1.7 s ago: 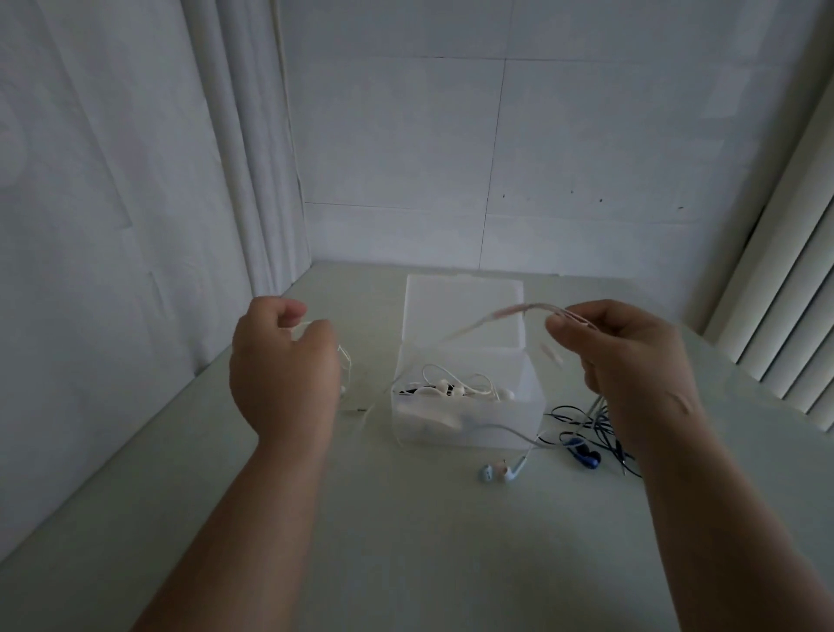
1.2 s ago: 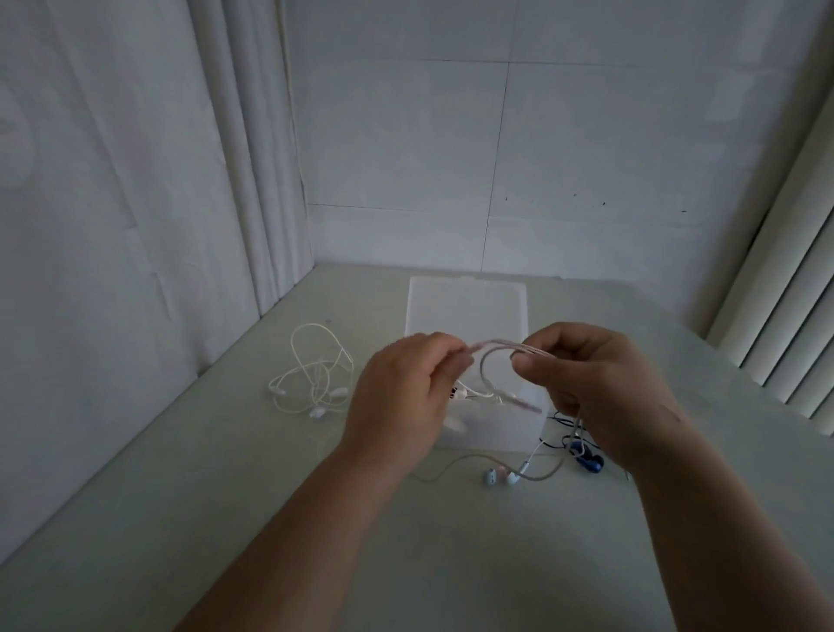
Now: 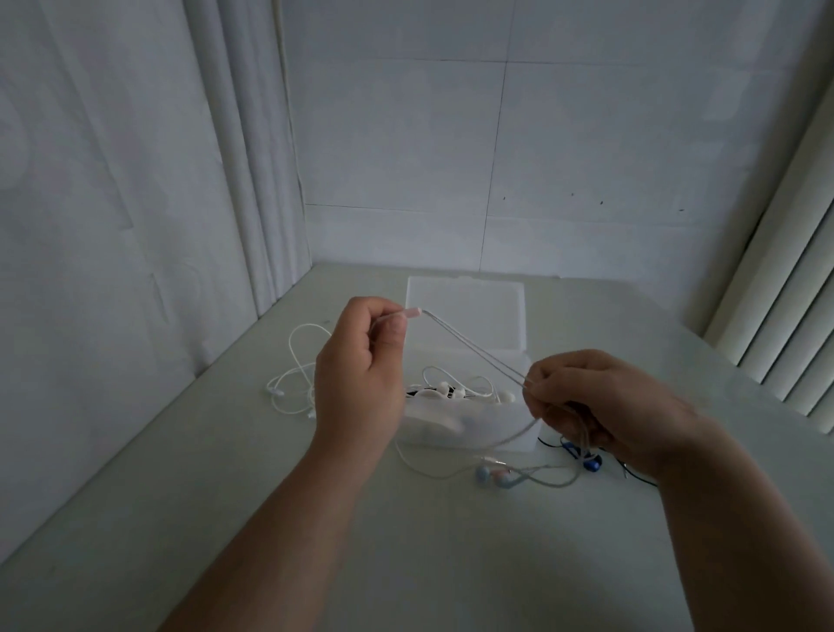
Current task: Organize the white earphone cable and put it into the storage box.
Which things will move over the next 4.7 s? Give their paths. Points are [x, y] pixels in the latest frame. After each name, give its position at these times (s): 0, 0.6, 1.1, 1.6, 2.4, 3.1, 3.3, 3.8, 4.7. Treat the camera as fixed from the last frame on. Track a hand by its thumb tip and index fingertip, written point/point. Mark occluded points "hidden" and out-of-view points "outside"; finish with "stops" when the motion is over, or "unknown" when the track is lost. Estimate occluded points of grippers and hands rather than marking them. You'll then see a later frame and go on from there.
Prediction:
pinkish-white earphones with pale blue buds: [480, 354] [488, 343] [491, 366] [503, 369] [486, 349] [472, 330] [457, 325] [414, 350] [419, 334]
left hand: [393, 313]/[399, 316] [383, 306]/[390, 311] [417, 333]/[423, 339] [512, 429]/[489, 401] [443, 328]/[458, 344] [393, 290]/[388, 344] [350, 284]/[382, 294] [371, 284]/[391, 314] [356, 287]/[361, 307]
right hand: [534, 393]/[531, 418] [523, 384]/[516, 354] [542, 357]/[515, 358] [537, 339]/[521, 321] [499, 391]/[475, 356] [517, 341]/[531, 370] [525, 358]/[535, 387] [481, 381]/[493, 413] [399, 430]/[408, 410]

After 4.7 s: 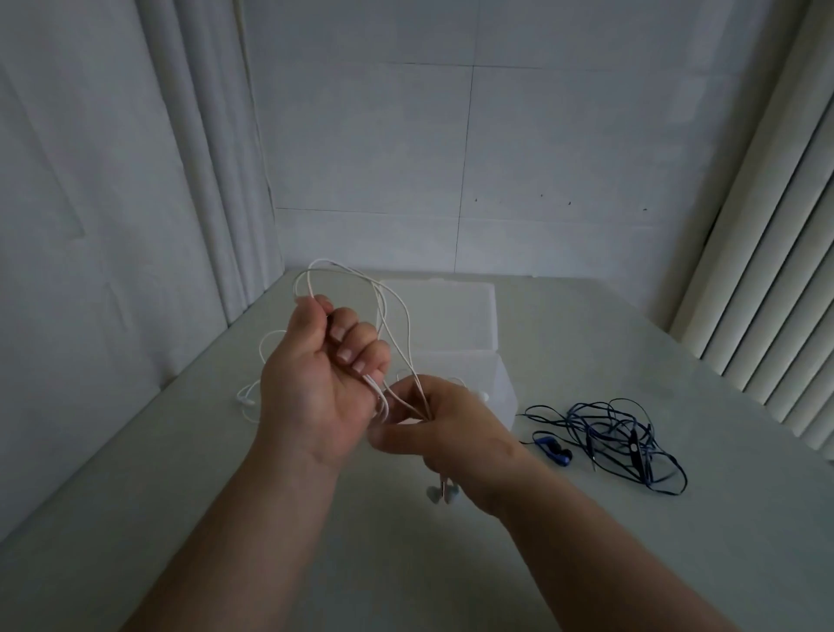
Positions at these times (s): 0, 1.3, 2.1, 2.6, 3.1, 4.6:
pinkish-white earphones with pale blue buds: [388, 339] [400, 343] [376, 390] [420, 401] [449, 410] [434, 354]
left hand: [323, 293]/[328, 314] [297, 298]/[318, 280] [286, 317]/[322, 323] [349, 315]/[363, 345] [432, 380]/[418, 412] [387, 343]/[397, 340]
right hand: [371, 436]/[379, 415] [489, 379]/[483, 406] [474, 407]/[476, 429] [484, 351]/[472, 376] [462, 363]/[452, 361] [487, 352]/[475, 354]

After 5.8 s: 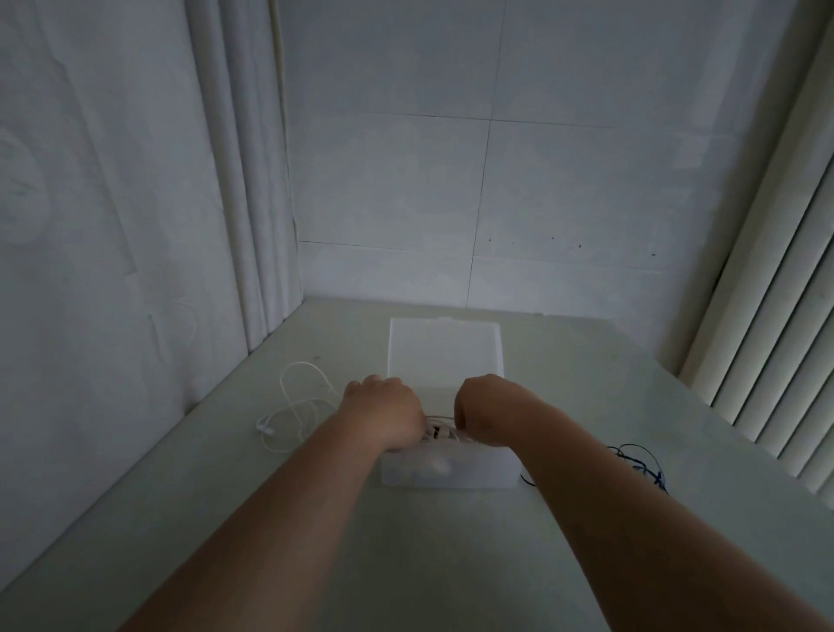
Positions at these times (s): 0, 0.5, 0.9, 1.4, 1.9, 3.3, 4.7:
white earphones: [296, 410] [296, 410] [296, 410] [312, 407] [358, 431] [463, 467] [375, 418]
left hand: [413, 410]/[399, 406] [426, 429]/[422, 410] [373, 420]/[392, 401] [328, 428]/[328, 424] [360, 360]/[365, 371] [463, 440]/[463, 396] [359, 355]/[373, 375]
right hand: [472, 420]/[465, 421] [467, 426]/[453, 426] [468, 424]/[462, 430] [466, 421]/[462, 426] [489, 395]/[474, 391] [502, 390]/[487, 425] [506, 413]/[517, 441]

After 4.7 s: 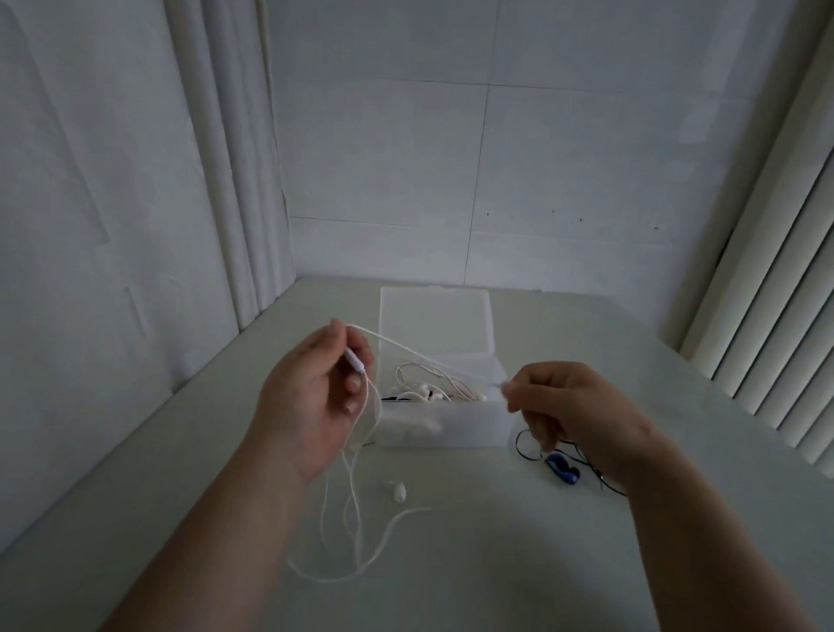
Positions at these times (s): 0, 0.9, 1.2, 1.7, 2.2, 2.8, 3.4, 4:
white earphones: [365, 391] [440, 409] [400, 385] [399, 375] [449, 422] [413, 414] [453, 414] [461, 409]
left hand: [348, 326]/[363, 347] [371, 346]/[391, 350] [326, 334]/[322, 356] [338, 339]/[330, 346] [437, 388]/[432, 401] [264, 336]/[284, 339] [443, 385]/[451, 373] [435, 400]/[446, 361]
right hand: [503, 386]/[514, 414] [438, 376]/[427, 419] [471, 401]/[476, 426] [497, 393]/[495, 421] [461, 409]/[464, 439] [496, 376]/[504, 413] [476, 391]/[477, 422] [486, 382]/[486, 413]

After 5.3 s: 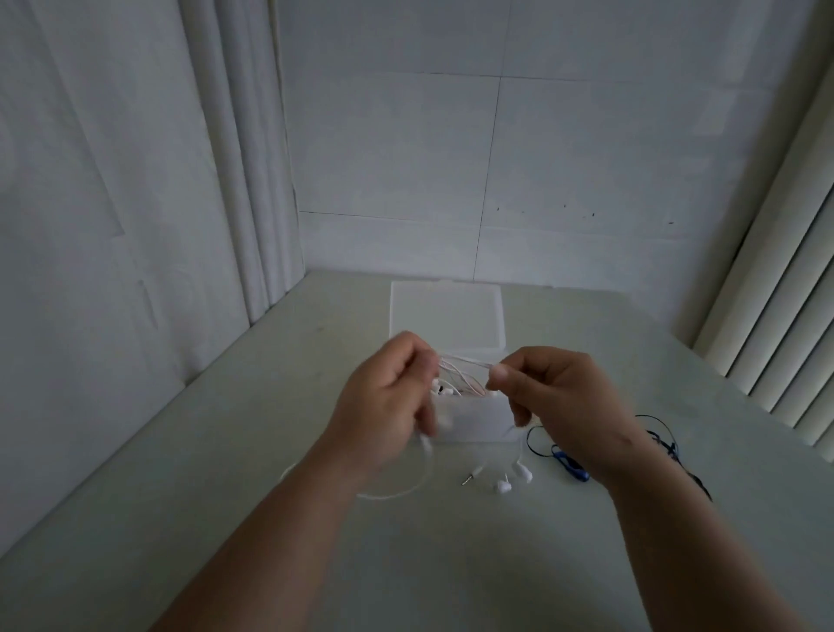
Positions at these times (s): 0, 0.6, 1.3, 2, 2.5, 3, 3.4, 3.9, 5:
white earphones: [456, 378] [420, 319] [446, 376] [458, 389] [421, 365] [406, 363] [410, 400] [467, 404] [448, 350]
left hand: [433, 356]/[432, 380] [357, 312]/[390, 297] [426, 385]/[443, 391] [411, 354]/[429, 367] [332, 314]/[355, 307] [335, 309]/[328, 284] [365, 323]/[386, 364] [444, 380]/[420, 423] [415, 350]/[417, 348]
right hand: [490, 365]/[491, 389] [502, 385]/[517, 423] [525, 375]/[533, 403] [459, 417]/[454, 430] [483, 408]/[500, 441] [482, 392]/[508, 434] [492, 385]/[471, 402] [470, 372]/[457, 360] [478, 340]/[480, 350]

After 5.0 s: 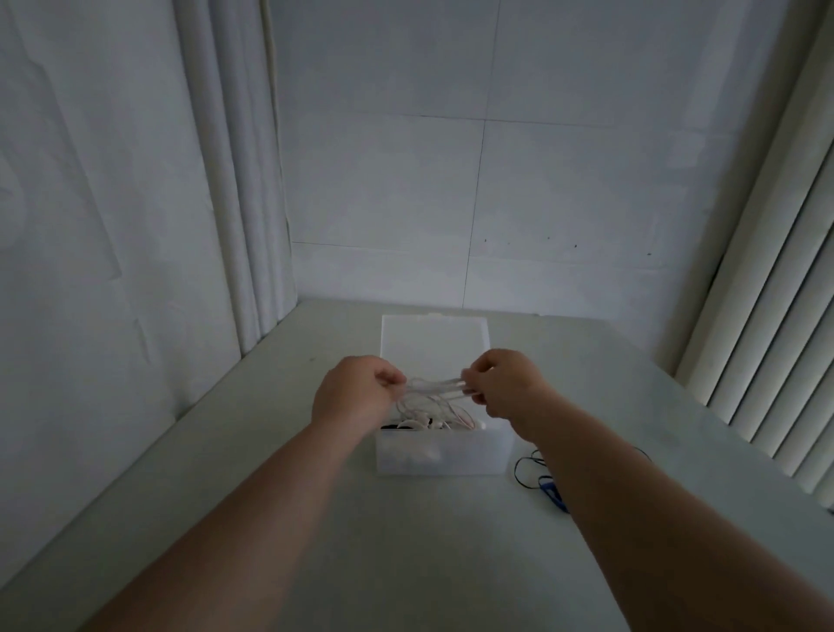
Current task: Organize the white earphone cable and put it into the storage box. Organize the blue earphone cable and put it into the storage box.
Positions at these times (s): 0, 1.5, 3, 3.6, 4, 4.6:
white earphones: [434, 387] [416, 418] stops
dark blue earphones: [553, 487] [567, 491] [424, 455] [403, 478] [406, 481] [487, 460]
left hand: [404, 384]/[406, 382] [406, 424]/[406, 422] [408, 405]/[418, 414] [404, 433]/[418, 361] [399, 420]/[430, 387] [341, 390]/[357, 371]
right hand: [464, 373]/[467, 382] [541, 472]/[558, 443] [502, 397]/[505, 392] [486, 426]/[479, 435] [426, 455]/[416, 439] [607, 355]/[592, 369]

